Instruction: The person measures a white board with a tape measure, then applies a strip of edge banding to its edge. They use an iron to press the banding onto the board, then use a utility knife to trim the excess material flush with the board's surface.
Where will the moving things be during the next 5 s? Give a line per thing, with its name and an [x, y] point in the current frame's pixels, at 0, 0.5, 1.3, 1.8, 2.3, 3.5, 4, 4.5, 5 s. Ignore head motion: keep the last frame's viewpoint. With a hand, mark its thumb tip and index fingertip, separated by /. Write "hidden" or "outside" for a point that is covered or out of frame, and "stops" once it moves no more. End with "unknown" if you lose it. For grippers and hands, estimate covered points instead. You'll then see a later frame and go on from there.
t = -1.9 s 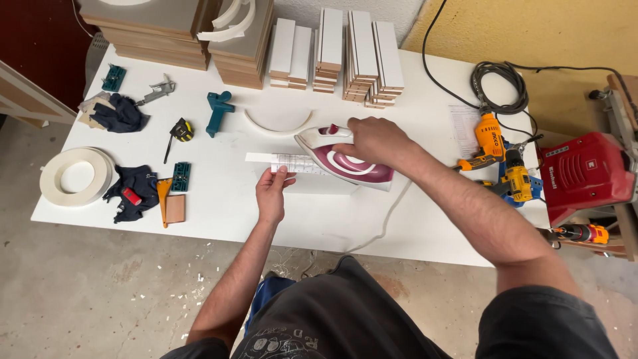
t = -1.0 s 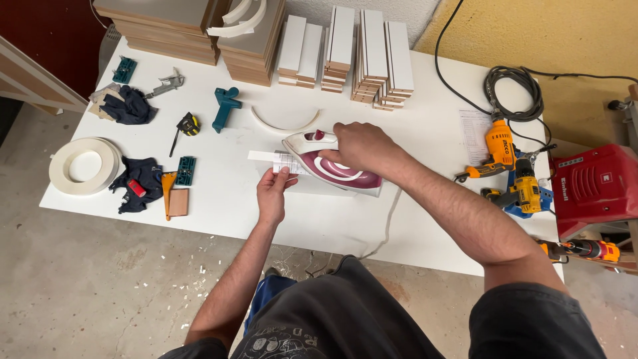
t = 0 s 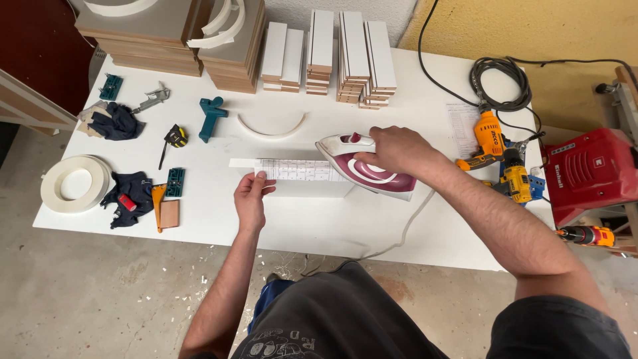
white and purple clothes iron: [368, 167] [438, 154] [415, 184] [395, 184] stops
folded printed paper strip: [299, 171] [304, 170] [258, 101] [253, 158] stops
small wooden block: [169, 213] [169, 213] [169, 213] [169, 213] [161, 206] [374, 165] [343, 158] [236, 157] [191, 164]
left hand: [261, 174]/[265, 176] [260, 174]/[263, 174] [213, 105]/[215, 109] [202, 185]/[199, 184] [177, 210]/[167, 210] [262, 185]/[247, 156] [267, 179]/[255, 171] [269, 178]/[256, 172] [270, 182]/[261, 171]
right hand: [357, 156]/[377, 144] [434, 169]/[450, 168] [406, 195]/[415, 200] [397, 214]/[404, 215] [293, 243]/[295, 243] [376, 181]/[375, 154] [347, 181]/[348, 163] [265, 178]/[270, 161] [237, 182]/[233, 153]

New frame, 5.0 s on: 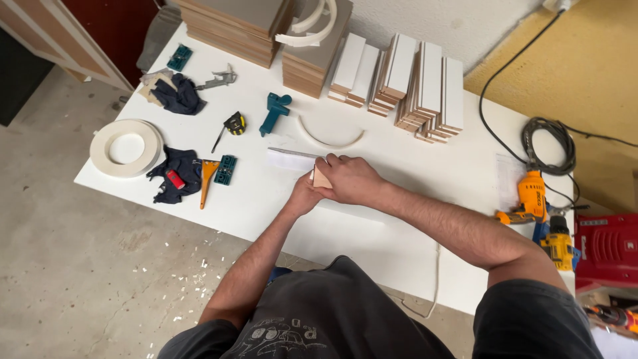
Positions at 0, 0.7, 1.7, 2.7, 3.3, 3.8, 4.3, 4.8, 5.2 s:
white square board with edge banding: [349, 209] [359, 199] [350, 197] [352, 200] [361, 197] [363, 200] [365, 203] [355, 200] [360, 198]
small wooden block: [321, 177] [439, 209] [381, 187] [377, 196] [404, 255] [256, 203] [247, 170] stops
teal T-shaped end cutter: [275, 111] [275, 111] [275, 111] [275, 111] [275, 111] [275, 111] [275, 111] [287, 102] [420, 161]
left hand: [335, 194]/[329, 181] [336, 194]/[325, 183] [340, 193]/[329, 184] [335, 194]/[323, 184] [332, 191]/[322, 179] [314, 191]/[308, 177] [274, 129]/[269, 122] [285, 117]/[275, 119] [408, 174]/[394, 166]
right hand: [319, 192]/[320, 162] [423, 221]/[427, 198] [371, 201]/[374, 185] [373, 207]/[376, 191] [402, 272]/[406, 248] [266, 230]/[265, 219] [403, 225]/[443, 216] [406, 214]/[413, 207] [405, 212]/[412, 205]

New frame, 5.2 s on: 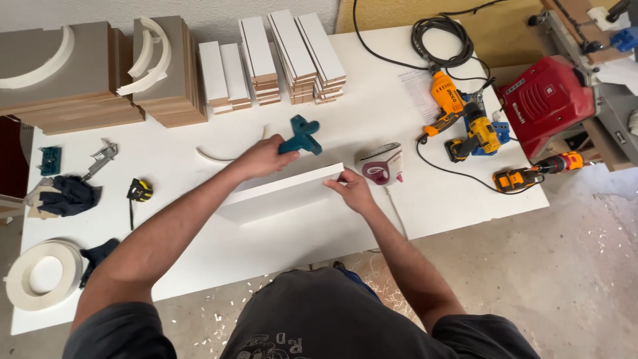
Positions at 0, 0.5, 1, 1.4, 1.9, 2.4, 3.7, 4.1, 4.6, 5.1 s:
white square board with edge banding: [284, 194] [289, 199] [287, 200] [263, 198] [261, 198] [286, 193] [283, 190] [293, 189] stops
teal T-shaped end cutter: [302, 137] [331, 150] [339, 165] [337, 163] [337, 163] [362, 216] [220, 241] [196, 228] [190, 223] [199, 199]
left hand: [295, 155]/[285, 153] [325, 165]/[310, 165] [325, 179]/[317, 162] [324, 179]/[313, 164] [324, 182]/[317, 160] [263, 200]/[253, 166] [226, 209]/[209, 189] [223, 210]/[208, 188] stops
right hand: [327, 184]/[330, 174] [327, 184]/[329, 177] [328, 181]/[333, 182] [340, 178]/[350, 157] [340, 174]/[342, 159] [363, 238]/[363, 187] [244, 247]/[242, 224] [221, 232]/[220, 211] [216, 228]/[216, 207] [226, 207]/[227, 185]

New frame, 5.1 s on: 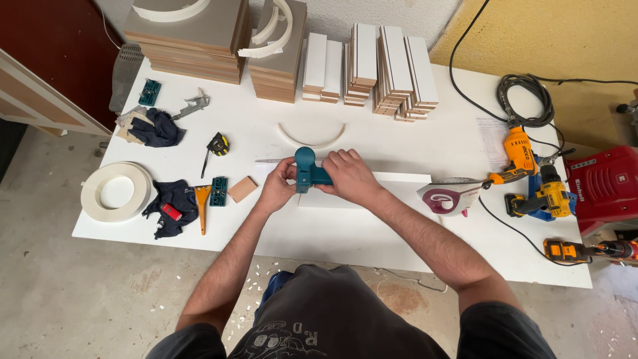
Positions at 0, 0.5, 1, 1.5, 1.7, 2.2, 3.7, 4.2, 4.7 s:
white square board with edge banding: [377, 187] [380, 190] [377, 190] [351, 191] [346, 211] [346, 248] [335, 233] [341, 236] [339, 238]
teal T-shaped end cutter: [308, 171] [307, 175] [305, 178] [229, 172] [232, 144] [250, 137] stops
teal rectangular edge trimmer: [218, 191] [218, 191] [218, 191] [218, 191] [218, 191] [218, 191] [230, 181] [326, 293] [284, 298]
left hand: [308, 186]/[301, 159] [303, 155]/[299, 174] [312, 175]/[299, 178] [232, 170]/[217, 177] [244, 148]/[218, 148] [261, 153]/[230, 139] [223, 183]/[224, 179] [309, 282]/[316, 280] [341, 263]/[357, 251]
right hand: [317, 186]/[326, 166] [317, 192]/[328, 177] [311, 196]/[326, 178] [347, 191]/[342, 179] [348, 220]/[344, 206] [327, 284]/[317, 271] [303, 246]/[313, 244] [320, 294]/[351, 299] [289, 299]/[302, 300]

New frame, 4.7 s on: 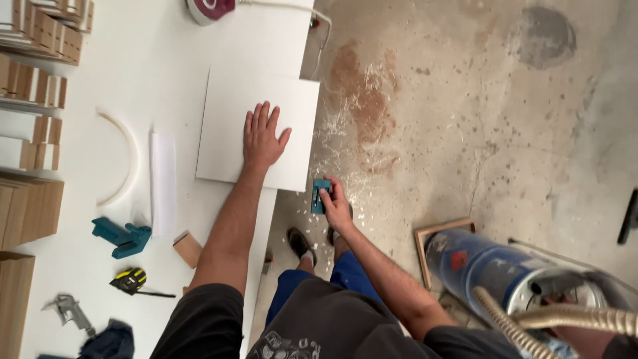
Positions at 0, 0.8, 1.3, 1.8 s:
white square board with edge banding: [257, 130] [251, 128] [248, 124] [248, 117]
teal rectangular edge trimmer: [320, 196] [305, 195] stops
right hand: [322, 191]/[325, 177] [305, 191]/[310, 176] [300, 184]/[307, 172] [305, 180]/[308, 173]

